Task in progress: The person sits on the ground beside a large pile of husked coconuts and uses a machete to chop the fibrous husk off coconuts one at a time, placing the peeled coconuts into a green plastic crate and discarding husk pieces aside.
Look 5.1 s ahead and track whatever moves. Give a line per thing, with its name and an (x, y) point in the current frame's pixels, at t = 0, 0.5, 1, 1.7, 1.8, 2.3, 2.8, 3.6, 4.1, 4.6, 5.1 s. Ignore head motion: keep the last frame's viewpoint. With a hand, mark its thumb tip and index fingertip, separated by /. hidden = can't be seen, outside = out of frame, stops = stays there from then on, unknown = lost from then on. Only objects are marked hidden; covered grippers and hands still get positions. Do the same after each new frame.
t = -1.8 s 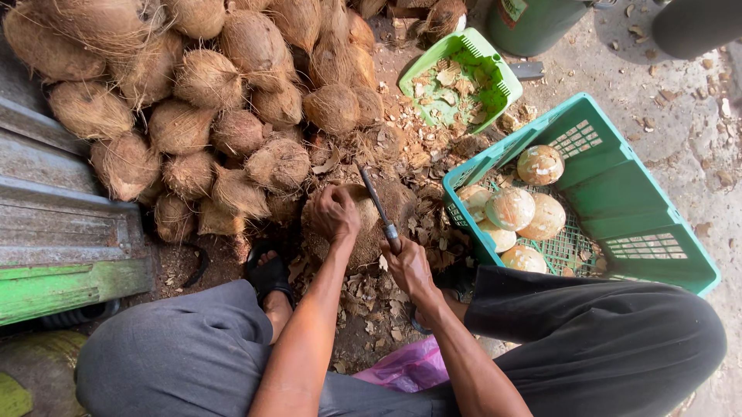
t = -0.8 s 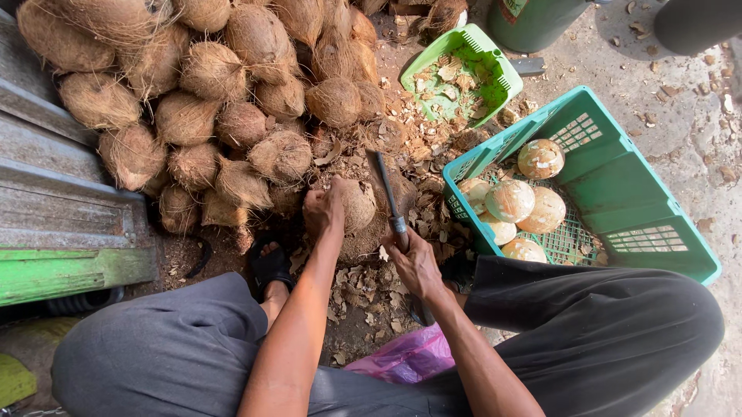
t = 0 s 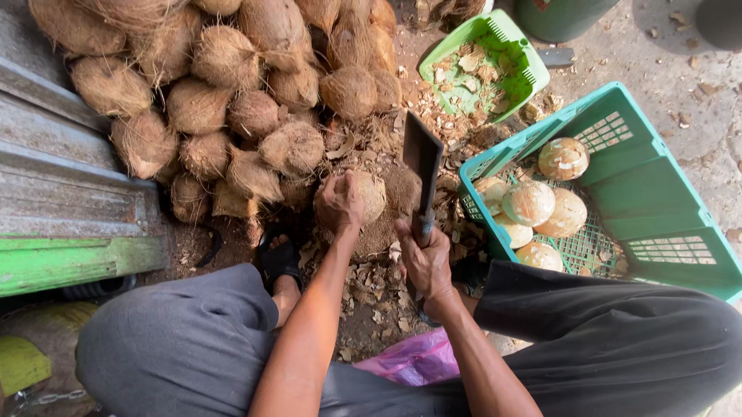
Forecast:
machete: (425, 208) (402, 214) (396, 218) (396, 209) (397, 207) (419, 204) (425, 207) (388, 213) (419, 195) (411, 211) (415, 210)
left hand: (346, 176)/(346, 189) (344, 171)/(348, 187) (338, 158)/(341, 183) (363, 185)/(349, 187) (359, 179)/(337, 175) (353, 164)/(354, 183) (351, 166)/(351, 184) (349, 164)/(348, 185) (370, 196)/(347, 184) (361, 166)/(346, 175) (353, 163)/(351, 178)
right hand: (402, 229)/(406, 248) (393, 232)/(406, 252) (391, 237)/(399, 252) (385, 235)/(408, 253) (385, 234)/(402, 247) (406, 230)/(414, 245) (401, 225)/(408, 244) (383, 232)/(395, 239) (400, 217)/(411, 236) (397, 231)/(415, 252) (400, 225)/(405, 243)

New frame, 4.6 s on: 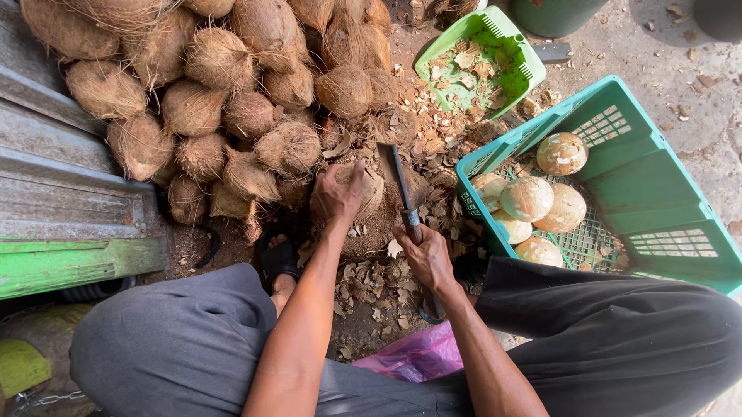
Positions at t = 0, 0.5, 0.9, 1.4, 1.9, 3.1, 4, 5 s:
left hand: (359, 165)/(344, 174) (351, 162)/(349, 177) (351, 163)/(348, 176) (349, 165)/(348, 176) (347, 163)/(348, 175) (354, 165)/(348, 177) (352, 168)/(350, 178) (344, 177)/(338, 174)
right hand: (395, 229)/(414, 250) (398, 223)/(403, 241) (388, 230)/(401, 250) (400, 222)/(407, 241) (395, 221)/(405, 243) (390, 228)/(399, 247) (390, 230)/(412, 247) (391, 233)/(409, 248)

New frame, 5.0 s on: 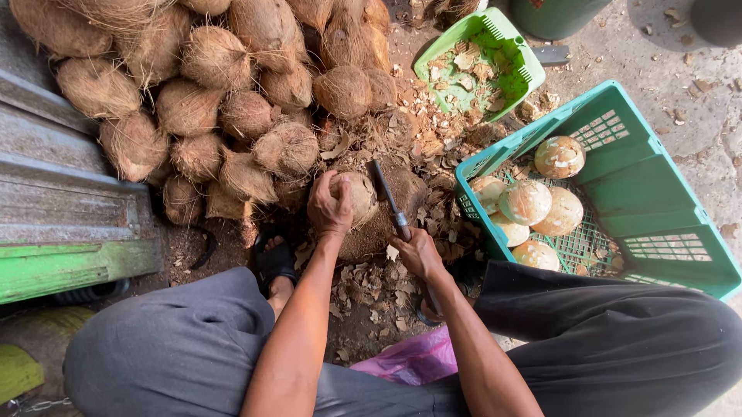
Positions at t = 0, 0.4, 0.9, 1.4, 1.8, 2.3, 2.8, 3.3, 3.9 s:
machete: (397, 212) (391, 209) (398, 215) (386, 218) (399, 213) (389, 214) (402, 205) (386, 215) (463, 182)
left hand: (342, 179)/(336, 175) (344, 179)/(320, 179) (336, 171)/(334, 193) (341, 174)/(339, 188) (338, 173)/(333, 187) (336, 173)/(333, 193) (360, 192)/(331, 190) (359, 207)/(338, 173) (369, 212)/(348, 174)
right hand: (389, 235)/(407, 250) (380, 235)/(396, 250) (387, 237)/(398, 254) (380, 243)/(381, 252) (384, 233)/(400, 253) (385, 233)/(397, 251) (389, 229)/(401, 245) (380, 241)/(399, 252) (443, 200)/(452, 211)

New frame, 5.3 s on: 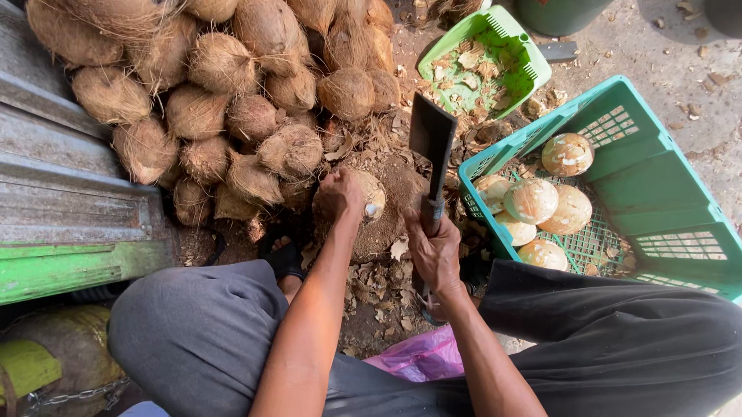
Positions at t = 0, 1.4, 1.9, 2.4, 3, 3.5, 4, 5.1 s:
machete: (435, 195) (410, 209) (395, 209) (401, 208) (400, 209) (404, 205) (404, 205) (403, 216)
left hand: (338, 178)/(347, 192) (344, 171)/(346, 177) (341, 168)/(346, 173) (342, 175)/(349, 189) (357, 175)/(345, 180) (349, 176)/(341, 185) (349, 184)/(336, 186) (345, 176)/(339, 181)
right hand: (409, 220)/(416, 241) (396, 229)/(400, 241) (384, 230)/(402, 246) (390, 229)/(399, 242) (390, 238)/(401, 250) (391, 228)/(408, 245) (393, 228)/(405, 245) (406, 238)/(421, 245)

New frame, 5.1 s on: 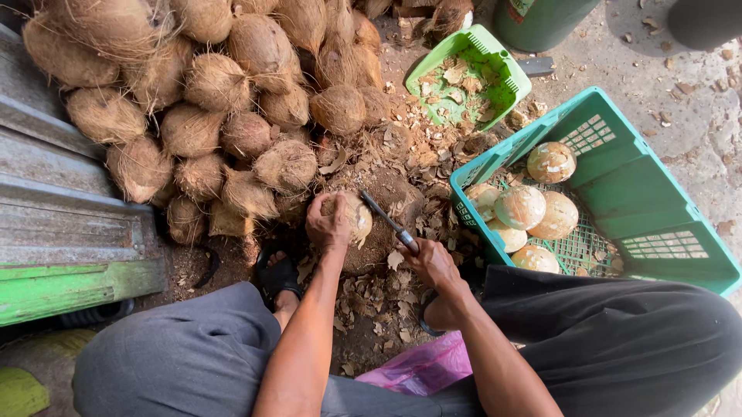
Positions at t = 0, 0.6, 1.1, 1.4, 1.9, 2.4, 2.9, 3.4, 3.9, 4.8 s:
machete: (397, 228) (417, 200) (414, 210) (385, 228) (391, 220) (389, 220) (390, 227) (394, 224) (383, 222) (387, 219)
right hand: (401, 249)/(416, 256) (401, 229)/(417, 248) (398, 236)/(410, 255) (376, 250)/(393, 267) (381, 242)/(392, 258) (384, 237)/(396, 252) (387, 245)/(403, 256) (380, 242)/(395, 259) (380, 246)/(391, 260) (383, 239)/(393, 253)

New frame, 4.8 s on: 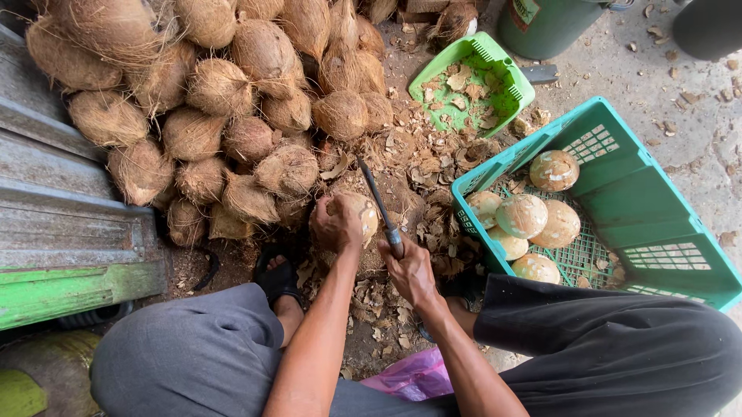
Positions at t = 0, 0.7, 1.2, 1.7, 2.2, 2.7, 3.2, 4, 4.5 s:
machete: (388, 225) (398, 224) (397, 224) (388, 237) (393, 224) (389, 230) (426, 199) (385, 227) (396, 228)
right hand: (384, 245)/(394, 259) (389, 243)/(401, 261) (394, 249)/(400, 264) (387, 252)/(398, 270) (385, 248)/(383, 253) (382, 254)/(401, 268) (409, 226)/(414, 226) (378, 256)/(391, 272) (386, 256)/(388, 260)

